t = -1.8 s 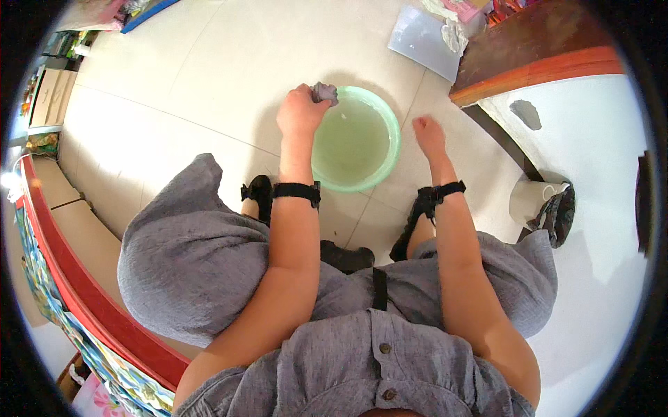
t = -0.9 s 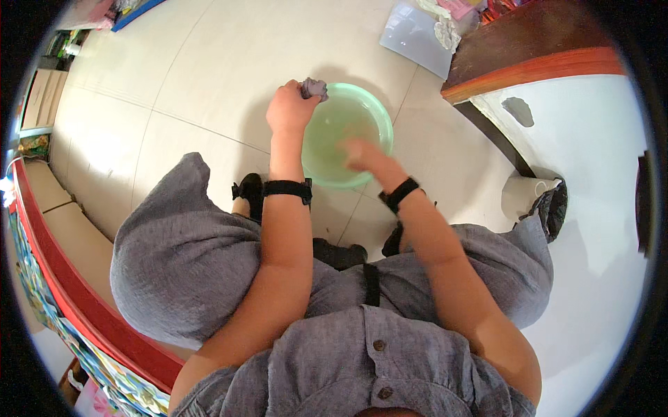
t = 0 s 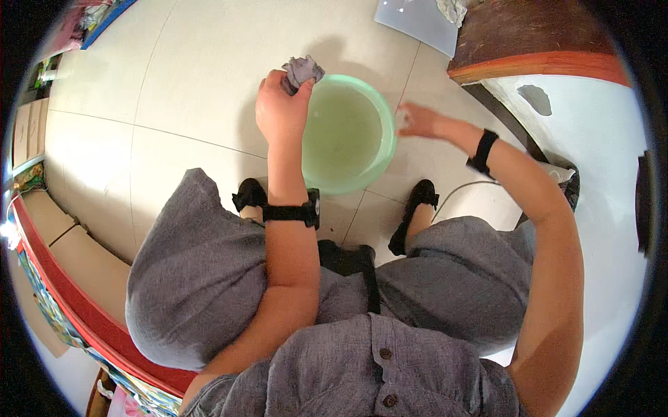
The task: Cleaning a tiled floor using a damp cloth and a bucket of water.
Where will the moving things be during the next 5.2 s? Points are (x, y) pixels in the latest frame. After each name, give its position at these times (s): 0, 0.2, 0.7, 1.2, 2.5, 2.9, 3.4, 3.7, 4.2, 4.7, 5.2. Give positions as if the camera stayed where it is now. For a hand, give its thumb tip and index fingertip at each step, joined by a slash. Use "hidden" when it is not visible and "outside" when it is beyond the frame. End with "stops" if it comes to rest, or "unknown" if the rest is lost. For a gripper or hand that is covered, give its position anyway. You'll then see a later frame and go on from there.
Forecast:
green plastic basin: (343, 133) (346, 131) (348, 131) (443, 155) (506, 157) stops
gray cleaning cloth: (301, 73) (305, 79) (276, 154) (278, 157) (295, 100) (184, 99) (172, 165) (175, 211) (206, 356) (275, 334) (429, 295)
left hand: (308, 82)/(288, 78) (315, 86)/(294, 84) (285, 152)/(274, 155) (290, 159)/(274, 153) (300, 101)/(291, 100) (188, 99)/(178, 94) (177, 164)/(167, 161) (164, 214)/(172, 205) (190, 363)/(221, 364) (296, 357)/(261, 333) (443, 296)/(434, 283)
right hand: (395, 130)/(397, 104) (375, 154)/(372, 142) (382, 152)/(373, 140) (455, 191)/(453, 179) (502, 186)/(491, 178) (477, 223)/(473, 219) (449, 282)/(446, 277) (457, 315)/(454, 311) (461, 346)/(460, 341) (489, 362)/(489, 354) (442, 295)/(444, 283)

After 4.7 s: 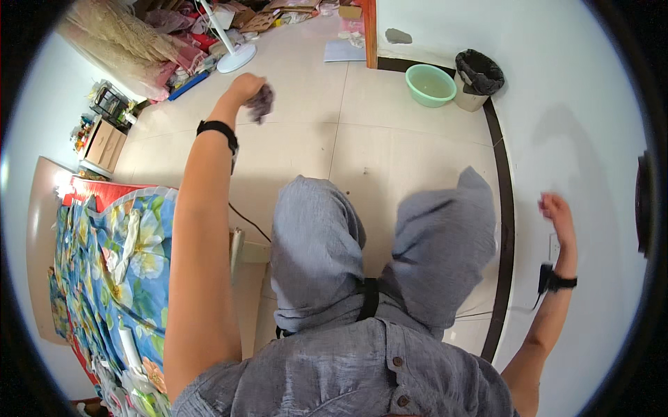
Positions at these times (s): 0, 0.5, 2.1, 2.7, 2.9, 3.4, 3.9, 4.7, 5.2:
gray cleaning cloth: (260, 101) (377, 117) (259, 153) (304, 160) (246, 195) (245, 218) (268, 171) (235, 237) (335, 143)
gray cleaning cloth: hidden (383, 121) (429, 138) (409, 131) (330, 139) (332, 143) (423, 142) stops
left hand: (265, 76)/(254, 84) (378, 102)/(378, 112) (260, 156)/(254, 152) (301, 165)/(301, 158) (248, 195)/(243, 190) (246, 219)/(239, 212) (267, 172)/(267, 168) (235, 234)/(231, 236) (337, 146)/(339, 140)
right hand: (547, 194)/(542, 195) (384, 110)/(382, 106) (412, 141)/(421, 134) (408, 132)/(406, 125) (334, 146)/(325, 142) (337, 154)/(331, 146) (412, 149)/(419, 143) (417, 147)/(423, 141) (421, 144)/(422, 141)

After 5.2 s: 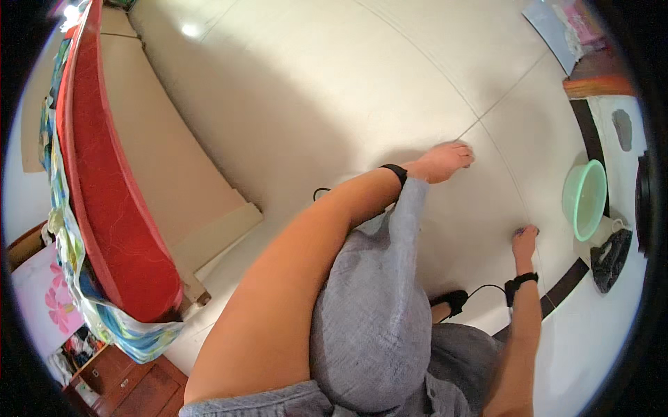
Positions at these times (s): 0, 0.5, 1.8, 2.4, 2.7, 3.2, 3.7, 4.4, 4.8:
green plastic basin: (586, 200) (586, 200) (586, 200) (586, 200) (590, 202) (583, 193) (555, 159) (554, 150) (554, 150)
gray cleaning cloth: (462, 149) (390, 109) (469, 149) (459, 144) (460, 145) (454, 141) (454, 141) (454, 143) (457, 147)
gray cleaning cloth: (527, 230) (464, 210) (551, 168) (552, 240) (563, 233) (555, 230) (526, 203) (531, 205) (566, 164)
left hand: (460, 156)/(470, 151) (380, 116)/(388, 99) (474, 151)/(470, 136) (462, 146)/(458, 132) (468, 145)/(460, 134) (459, 143)/(455, 129) (460, 139)/(456, 133) (460, 143)/(455, 131) (465, 144)/(456, 136)
right hand: (523, 229)/(527, 226) (461, 243)/(458, 228) (543, 183)/(546, 175) (576, 238)/(568, 231) (580, 227)/(580, 220) (572, 221)/(574, 211) (546, 190)/(551, 183) (549, 193)/(547, 182) (556, 174)/(558, 166)

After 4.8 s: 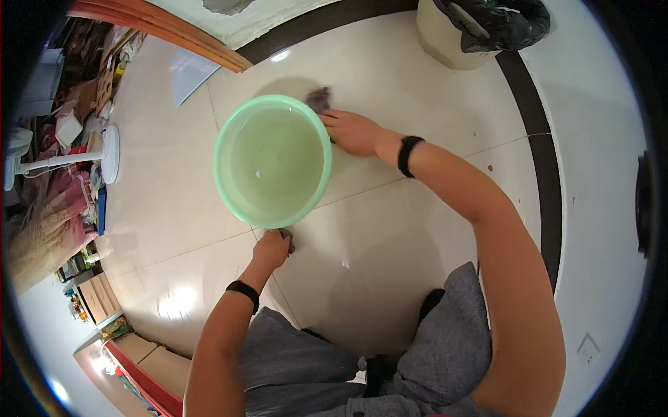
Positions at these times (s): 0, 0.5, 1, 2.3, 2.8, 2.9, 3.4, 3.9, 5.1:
gray cleaning cloth: (319, 101) (411, 37) (508, 190) (457, 59) (471, 63) (494, 93) (477, 38) (442, 19) (341, 131)
right hand: (331, 125)/(321, 119) (403, 49)/(406, 33) (504, 202)/(506, 191) (453, 59)/(450, 49) (470, 76)/(473, 64) (491, 107)/(494, 91) (479, 39)/(479, 26) (450, 27)/(446, 19) (342, 155)/(341, 140)

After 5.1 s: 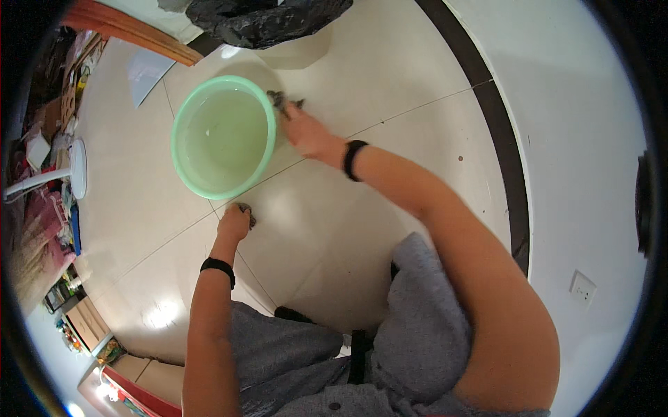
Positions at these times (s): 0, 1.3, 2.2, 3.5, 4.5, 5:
gray cleaning cloth: (247, 215) (246, 213) (230, 197) (271, 204) (198, 323) (206, 318)
gray cleaning cloth: (282, 103) (267, 166) (475, 178) (478, 193) (499, 259) (488, 174)
left hand: (248, 206)/(237, 206) (243, 212)/(241, 209) (241, 190)/(227, 186) (263, 204)/(263, 189) (192, 326)/(185, 313) (198, 323)/(193, 309)
right hand: (285, 125)/(283, 112) (288, 160)/(275, 150) (482, 182)/(484, 162) (468, 208)/(476, 198) (492, 270)/(499, 261) (481, 185)/(486, 178)

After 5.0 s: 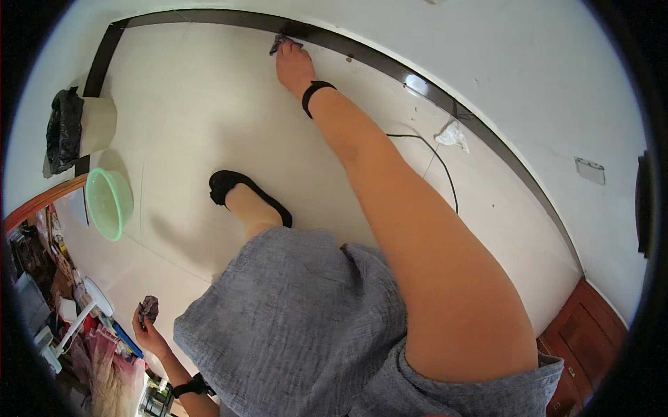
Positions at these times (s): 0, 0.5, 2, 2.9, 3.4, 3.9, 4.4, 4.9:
gray cleaning cloth: (148, 310) (138, 295) (160, 316) (159, 308) (150, 320) (141, 332) (150, 302) (211, 300)
gray cleaning cloth: (283, 44) (414, 99) (361, 143) (461, 125) (464, 134) (496, 132) (376, 215) (254, 285)
left hand: (144, 314)/(137, 305) (133, 301)/(126, 290) (155, 319)/(148, 310) (154, 312)/(148, 301) (149, 316)/(143, 307) (135, 336)/(129, 330) (141, 306)/(138, 299) (207, 303)/(203, 300)
right hand: (285, 58)/(288, 48) (412, 108)/(412, 105) (369, 157)/(367, 148) (466, 132)/(467, 125) (459, 134)/(458, 134) (495, 140)/(503, 123) (356, 95)/(336, 84) (264, 289)/(264, 286)

